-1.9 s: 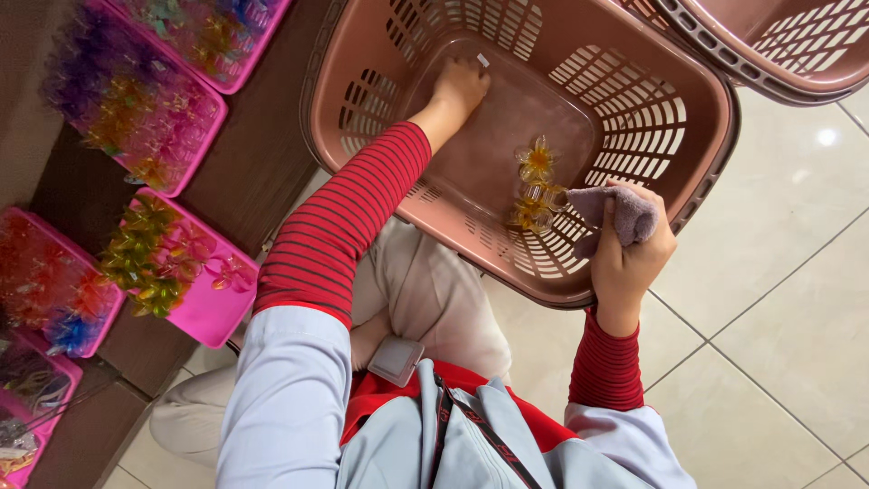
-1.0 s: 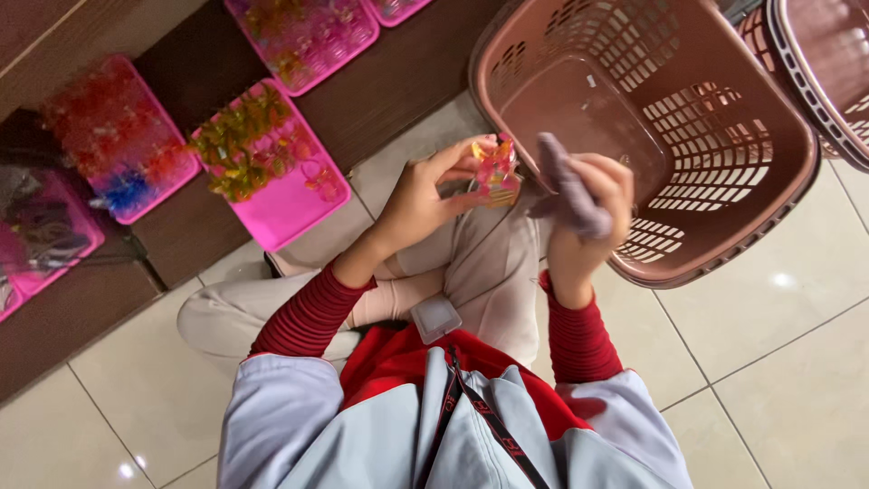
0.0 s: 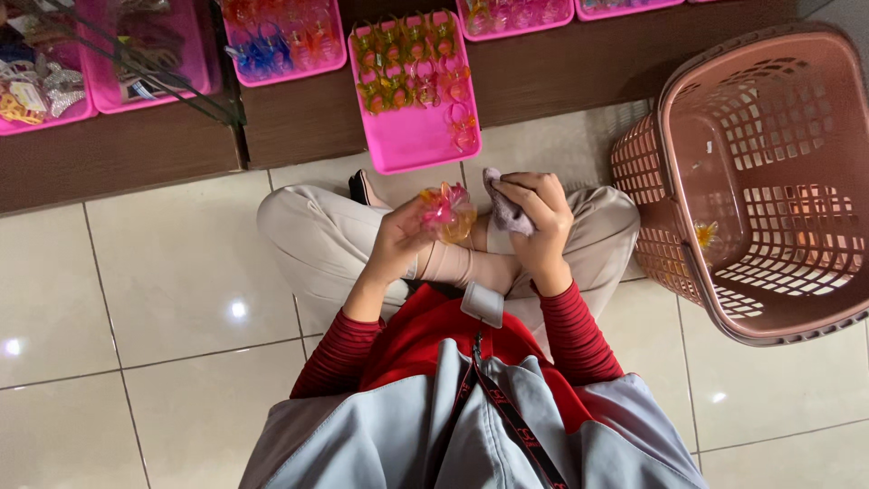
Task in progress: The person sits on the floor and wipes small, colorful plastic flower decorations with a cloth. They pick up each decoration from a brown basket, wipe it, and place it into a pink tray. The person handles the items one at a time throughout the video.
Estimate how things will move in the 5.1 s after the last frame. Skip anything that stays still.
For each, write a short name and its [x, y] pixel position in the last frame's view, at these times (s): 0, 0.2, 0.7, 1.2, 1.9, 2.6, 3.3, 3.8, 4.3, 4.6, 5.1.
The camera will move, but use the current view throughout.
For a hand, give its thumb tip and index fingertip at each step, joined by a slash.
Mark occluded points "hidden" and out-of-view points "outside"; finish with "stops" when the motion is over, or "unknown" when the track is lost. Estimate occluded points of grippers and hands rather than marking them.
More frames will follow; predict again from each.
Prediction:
purple cloth: [506, 204] [469, 230] [468, 203] [486, 219] [502, 219] [522, 190] [463, 241] [488, 208] [470, 232] [496, 197] [476, 189]
pink and yellow flower clip: [447, 211] [434, 196] [433, 196] [443, 194] [462, 197] [478, 195] [450, 175] [439, 181] [427, 166] [455, 178] [441, 183]
left hand: [449, 234]/[446, 190] [437, 220]/[432, 177] [440, 222]/[438, 188] [449, 221]/[439, 173] [470, 226]/[454, 184] [471, 240]/[470, 175] [443, 210]/[438, 173] [446, 211]/[432, 178] [436, 198]/[411, 164] [462, 208]/[443, 182] [433, 183]/[434, 165]
right hand: [504, 195]/[494, 183] [463, 238]/[457, 218] [461, 205]/[458, 187] [476, 215]/[471, 205] [484, 201]/[492, 209] [477, 186]/[496, 189] [459, 262]/[443, 230] [479, 199]/[475, 186] [459, 232]/[457, 200] [472, 178]/[474, 192] [454, 180]/[457, 178]

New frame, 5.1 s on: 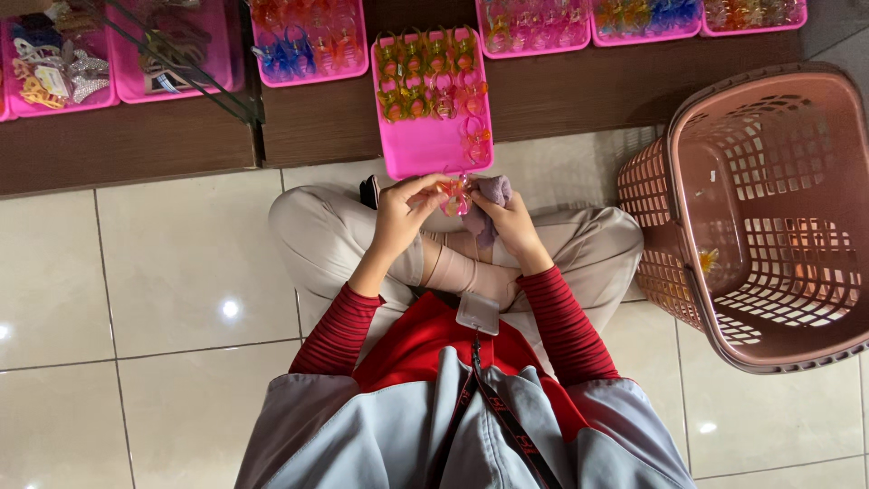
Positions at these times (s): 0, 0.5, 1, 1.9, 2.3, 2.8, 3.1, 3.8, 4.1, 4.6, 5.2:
purple cloth: [487, 204] [515, 198] [520, 201] outside [868, 316] [865, 320] outside [630, 244] [550, 212] [524, 217] [515, 224]
pink and yellow flower clip: [455, 196] [444, 144] [448, 147] [450, 138] stops
yellow flower clip: hidden hidden hidden [688, 288] [688, 288] [713, 281] [792, 251] [576, 203] [510, 178] [478, 191] [467, 176]
left hand: [448, 195]/[450, 178] [442, 154]/[444, 139] [449, 158]/[445, 131] [714, 259]/[750, 243] [664, 286]/[690, 276] [700, 284]/[707, 269] [772, 255]/[783, 234] [567, 219]/[565, 184] [505, 196]/[500, 168] [463, 187]/[463, 170] [449, 181]/[444, 168]
right hand: [467, 193]/[469, 191] [504, 181]/[502, 168] [509, 185]/[507, 172] outside outside outside outside [620, 238]/[619, 213] [540, 217]/[541, 189] [516, 218]/[513, 194] [502, 220]/[511, 200]

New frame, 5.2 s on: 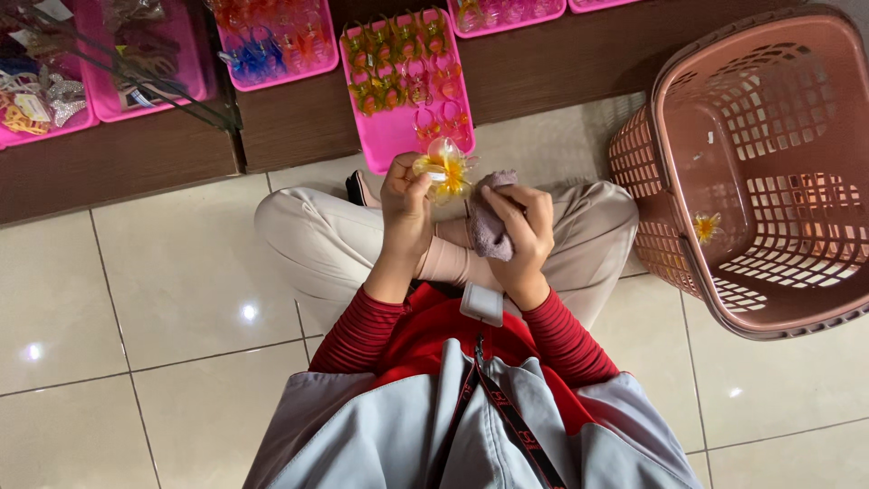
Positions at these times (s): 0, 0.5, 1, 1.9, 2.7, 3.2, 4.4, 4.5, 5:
purple cloth: [492, 215] [492, 225] [505, 221] [466, 200] [475, 204] [463, 231] [464, 210] [454, 202] [492, 186]
yellow flower clip: [445, 168] [471, 170] [466, 183] [443, 196] [452, 186] [444, 174] [431, 189] [421, 183] [393, 138]
left hand: [427, 175]/[423, 162] [483, 193]/[453, 158] [484, 220]/[447, 145] [483, 228]/[448, 165] [481, 218]/[447, 158] [471, 203]/[437, 148] [422, 199]/[418, 196] [412, 193]/[408, 192] [386, 140]/[383, 142]
right hand: [478, 212]/[486, 190] [477, 202]/[491, 182] [485, 199]/[484, 196] [461, 207]/[465, 169] [447, 232]/[481, 182] [452, 243]/[453, 208] [442, 197]/[455, 205] [432, 194]/[443, 199] [477, 178]/[485, 183]

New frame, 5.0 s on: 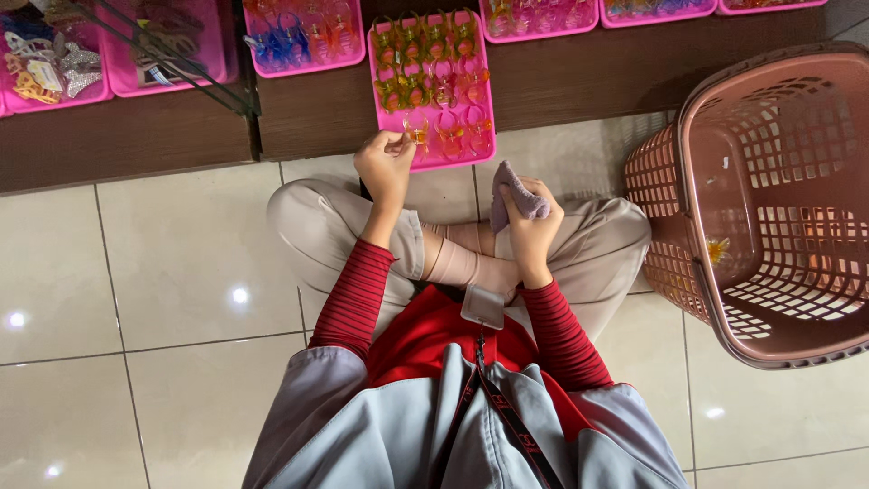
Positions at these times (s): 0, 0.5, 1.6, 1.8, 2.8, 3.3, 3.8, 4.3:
purple cloth: [516, 196] [527, 198] [857, 310] [861, 320] [865, 321] [753, 260] [576, 209] [519, 222]
yellow flower clip: [717, 250] [717, 250] [717, 250] [717, 250] [751, 252] [731, 206] [530, 186] [475, 195]
left hand: [409, 139]/[406, 141] [418, 143]/[414, 145] [728, 199]/[746, 189] [745, 240]/[772, 228] [731, 260]/[758, 247] [710, 231]/[743, 178] [530, 212]/[536, 164] [469, 220]/[463, 172]
right hand: [502, 186]/[509, 192] [510, 188]/[521, 191] [854, 288]/[857, 298] [856, 299]/[862, 310] [864, 297]/[868, 306] [741, 240]/[746, 235] [569, 208]/[570, 189] [511, 216]/[511, 201]

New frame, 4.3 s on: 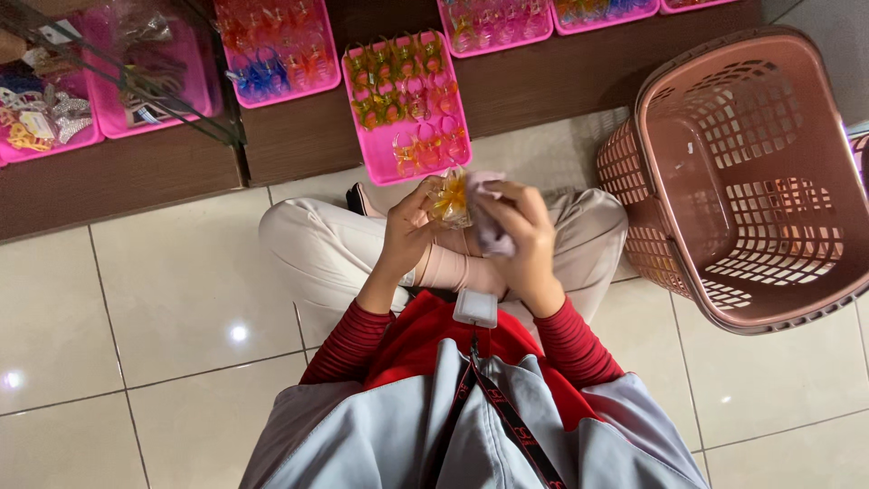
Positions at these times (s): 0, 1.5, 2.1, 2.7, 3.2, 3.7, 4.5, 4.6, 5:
purple cloth: [489, 213] [484, 227] [486, 209] [455, 251] [439, 237] [436, 226] [477, 215] [460, 209] [440, 231]
yellow flower clip: [451, 197] [431, 201] [420, 191] [426, 219] [422, 212] [415, 196] [426, 205] [428, 208] [421, 200]
left hand: [448, 221]/[437, 176] [437, 221]/[422, 182] [440, 211]/[407, 164] [434, 238]/[429, 202] [435, 227]/[423, 198] [421, 222]/[408, 180] [430, 226]/[417, 174] [429, 229]/[420, 177] [430, 217]/[420, 185]
right hand: [482, 208]/[479, 195] [468, 223]/[469, 204] [478, 203]/[469, 190] [432, 241]/[431, 231] [437, 238]/[426, 237] [437, 227]/[420, 218] [464, 201]/[464, 196] [453, 203]/[450, 194] [435, 234]/[421, 222]

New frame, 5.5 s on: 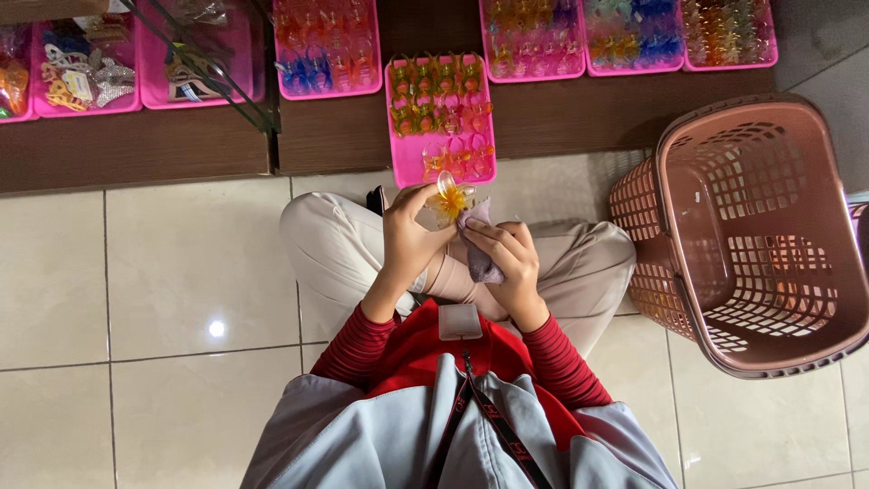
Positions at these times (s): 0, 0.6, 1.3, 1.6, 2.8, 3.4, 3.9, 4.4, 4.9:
purple cloth: [479, 242] [472, 228] [503, 231] [485, 230] [424, 190] [500, 185] [493, 145] [489, 111] [482, 92]
yellow flower clip: [449, 200] [447, 203] [464, 197] [453, 194] [409, 162] [395, 64] stops
pink tray of olive and pink flower clips: [440, 121] [440, 121] [440, 121] [440, 121] [440, 121] [436, 119] [430, 83] [427, 59] [427, 54]
left hand: [452, 220]/[444, 188] [459, 221]/[453, 191] [472, 226]/[462, 182] [447, 216]/[435, 189] [403, 171]/[401, 154] [397, 179]/[391, 173] [393, 146]/[385, 136] [384, 107]/[371, 114] [381, 92]/[366, 108]
right hand: [471, 246]/[462, 232] [458, 227]/[453, 219] [480, 216]/[491, 218] [460, 217]/[471, 225] [415, 185]/[418, 179] [486, 166]/[495, 180] [473, 127]/[480, 136] [477, 95]/[489, 96] [463, 74]/[475, 77]

